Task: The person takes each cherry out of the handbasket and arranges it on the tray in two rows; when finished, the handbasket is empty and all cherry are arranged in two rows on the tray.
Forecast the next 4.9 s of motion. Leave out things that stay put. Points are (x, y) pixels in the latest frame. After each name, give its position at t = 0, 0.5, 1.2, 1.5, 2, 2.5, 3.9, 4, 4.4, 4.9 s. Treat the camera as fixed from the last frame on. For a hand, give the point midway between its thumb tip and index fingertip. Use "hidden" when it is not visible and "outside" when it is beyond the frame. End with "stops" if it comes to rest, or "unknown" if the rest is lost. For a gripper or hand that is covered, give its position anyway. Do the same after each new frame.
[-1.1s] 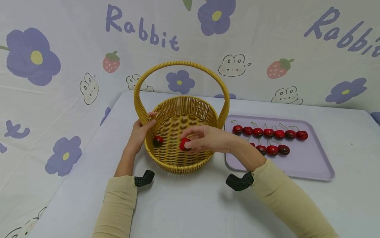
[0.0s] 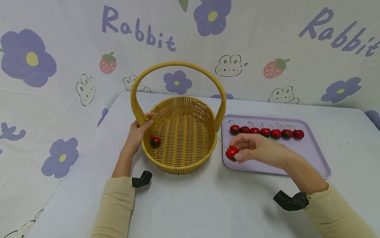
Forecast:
red cherry: (232, 153) (262, 157) (295, 155) (296, 155) (294, 152) stops
right hand: (231, 149) (259, 154) (289, 150) (289, 149) (286, 146) (284, 145) (297, 138) (298, 136) (283, 133) (245, 130)

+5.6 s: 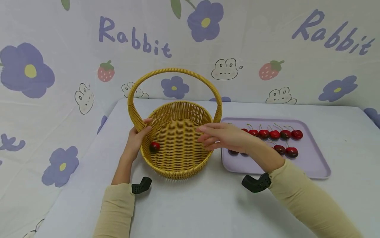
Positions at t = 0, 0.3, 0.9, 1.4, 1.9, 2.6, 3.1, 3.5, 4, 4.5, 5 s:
red cherry: (154, 147) (154, 147) (154, 147) (154, 147) (154, 147) (152, 155) (153, 156) (156, 159) (156, 160) (159, 156) (175, 146)
right hand: (202, 129) (190, 128) (175, 133) (168, 137) (162, 139) (160, 149) (159, 151) (164, 150) (162, 155) (163, 153) (178, 144)

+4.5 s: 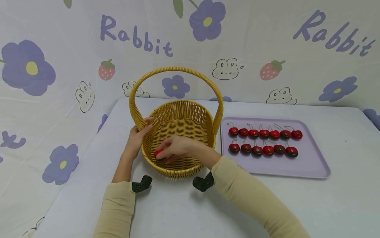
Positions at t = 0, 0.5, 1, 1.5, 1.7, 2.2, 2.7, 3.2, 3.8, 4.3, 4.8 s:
red cherry: (159, 155) (175, 145) (200, 141) (236, 139) (250, 142) (281, 142) (299, 146) (306, 152) stops
right hand: (164, 152) (179, 143) (202, 138) (234, 137) (247, 139) (277, 139) (294, 142) (297, 146) (296, 146) (303, 143) unknown

